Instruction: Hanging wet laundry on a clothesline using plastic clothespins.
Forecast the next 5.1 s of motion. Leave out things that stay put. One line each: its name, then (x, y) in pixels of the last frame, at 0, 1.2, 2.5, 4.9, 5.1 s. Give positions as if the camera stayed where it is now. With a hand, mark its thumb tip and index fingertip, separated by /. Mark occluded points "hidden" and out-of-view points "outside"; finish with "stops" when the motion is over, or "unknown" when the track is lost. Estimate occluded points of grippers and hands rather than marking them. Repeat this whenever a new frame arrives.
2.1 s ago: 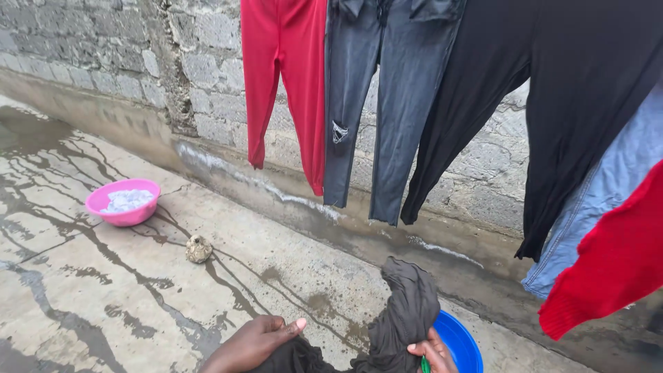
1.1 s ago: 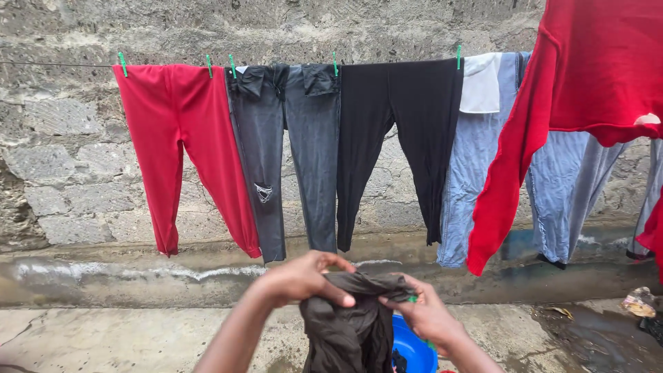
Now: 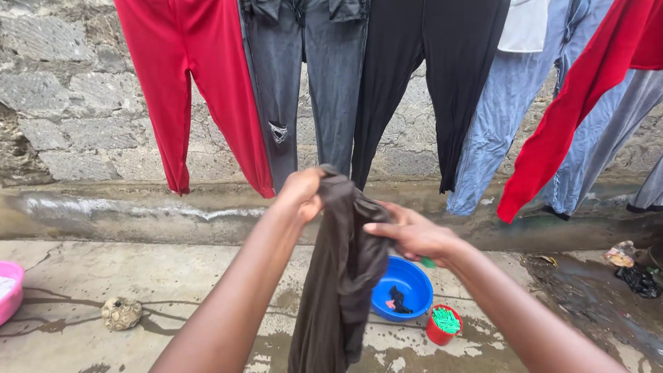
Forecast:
dark brown shirt: (337, 275) (362, 244) (308, 209) (468, 256) (425, 262)
bunch of green clothespins: (427, 260) (450, 158) hidden outside outside
left hand: (327, 170)/(338, 171) (323, 177)/(330, 185) (266, 82)/(263, 73) (189, 249)/(188, 262) (151, 222)/(159, 219)
right hand: (374, 226)/(372, 215) (419, 120)/(421, 131) (386, 189)/(384, 175) outside outside/(659, 108)

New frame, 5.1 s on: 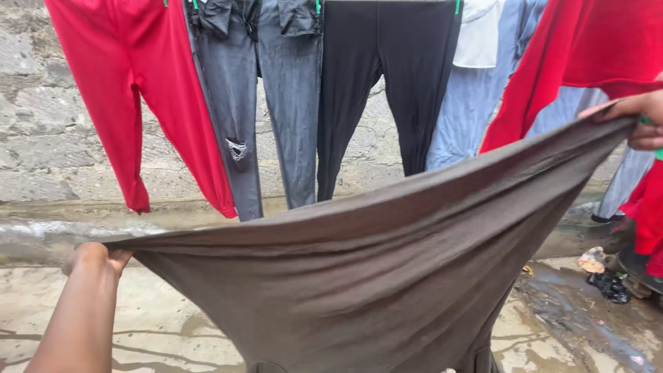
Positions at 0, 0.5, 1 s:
dark brown shirt: (373, 275) (310, 247) (276, 257)
bunch of green clothespins: (656, 145) (575, 169) (496, 167)
left hand: (89, 242)/(100, 238) (78, 190)/(85, 187) (76, 205)/(79, 213)
right hand: (608, 118)/(587, 119) (520, 131)/(533, 130) (439, 170)/(436, 168)

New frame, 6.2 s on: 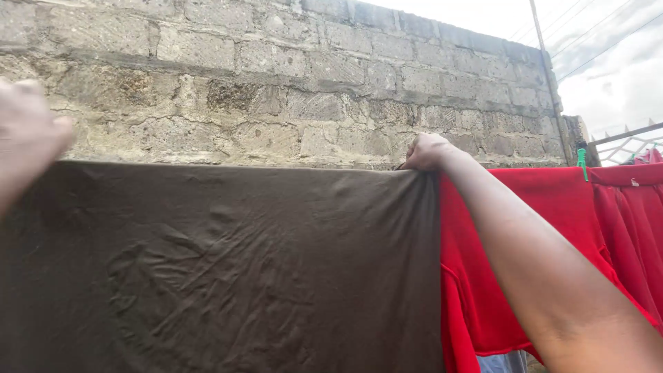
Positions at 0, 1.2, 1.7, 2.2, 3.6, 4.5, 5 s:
dark brown shirt: (223, 269) (248, 285) (251, 283) (209, 303) (138, 321) (72, 367) (139, 343)
bunch of green clothespins: hidden hidden hidden (436, 193) (138, 173) outside outside
green clothespin: hidden (451, 169) (460, 166) hidden (322, 173) stops
left hand: (34, 135)/(35, 120) (438, 178)/(428, 167) (444, 189)/(423, 175) (459, 210)/(418, 156) outside outside outside
right hand: (404, 168)/(408, 161) (432, 162)/(433, 170) (439, 139)/(445, 156) (423, 169)/(429, 170) (120, 90)/(114, 117) outside outside

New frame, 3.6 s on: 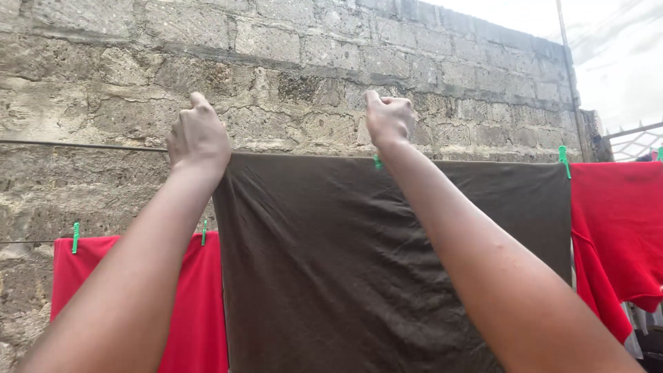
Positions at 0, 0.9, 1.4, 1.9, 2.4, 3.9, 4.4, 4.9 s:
dark brown shirt: (373, 269) (366, 296) (416, 280) (421, 293) outside stops
bunch of green clothespins: (377, 162) (295, 122) (287, 164) (415, 334) outside hidden hidden outside
left hand: (204, 116)/(202, 116) (234, 147)/(231, 153) (226, 163)/(219, 134) (218, 155)/(217, 135) outside outside unknown
right hand: (370, 99)/(367, 120) (212, 106)/(216, 98) (234, 108)/(243, 106) (229, 143)/(240, 132) outside unknown

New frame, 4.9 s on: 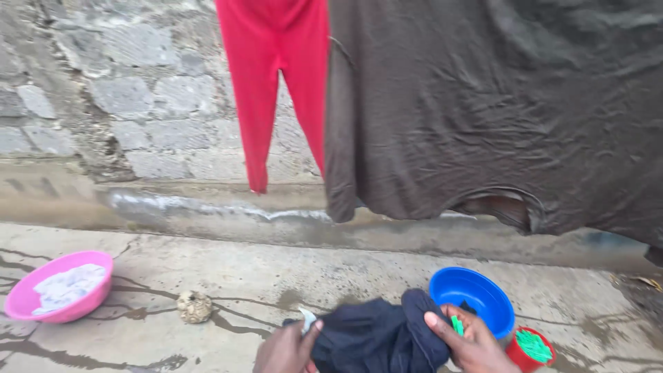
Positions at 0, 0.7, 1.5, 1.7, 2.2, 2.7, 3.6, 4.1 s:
dark navy T-shirt: (378, 337) (175, 183) (96, 237) (87, 246) (73, 236) (121, 233) (109, 235) (101, 234)
bunch of green clothespins: (457, 326) (123, 95) (129, 192) (132, 183) (93, 158) (185, 131) (263, 254) (296, 186)
left hand: (319, 323)/(314, 333) (242, 339)/(220, 330) (85, 176)/(92, 168) (63, 186)/(75, 178) (45, 176)/(67, 175) (88, 195)/(98, 195) outside outside
right hand: (433, 317)/(428, 316) outside/(121, 25) (89, 195)/(99, 187) (112, 187)/(114, 185) (60, 162)/(70, 176) (155, 126)/(174, 127) (238, 222)/(249, 238) (292, 153)/(285, 159)

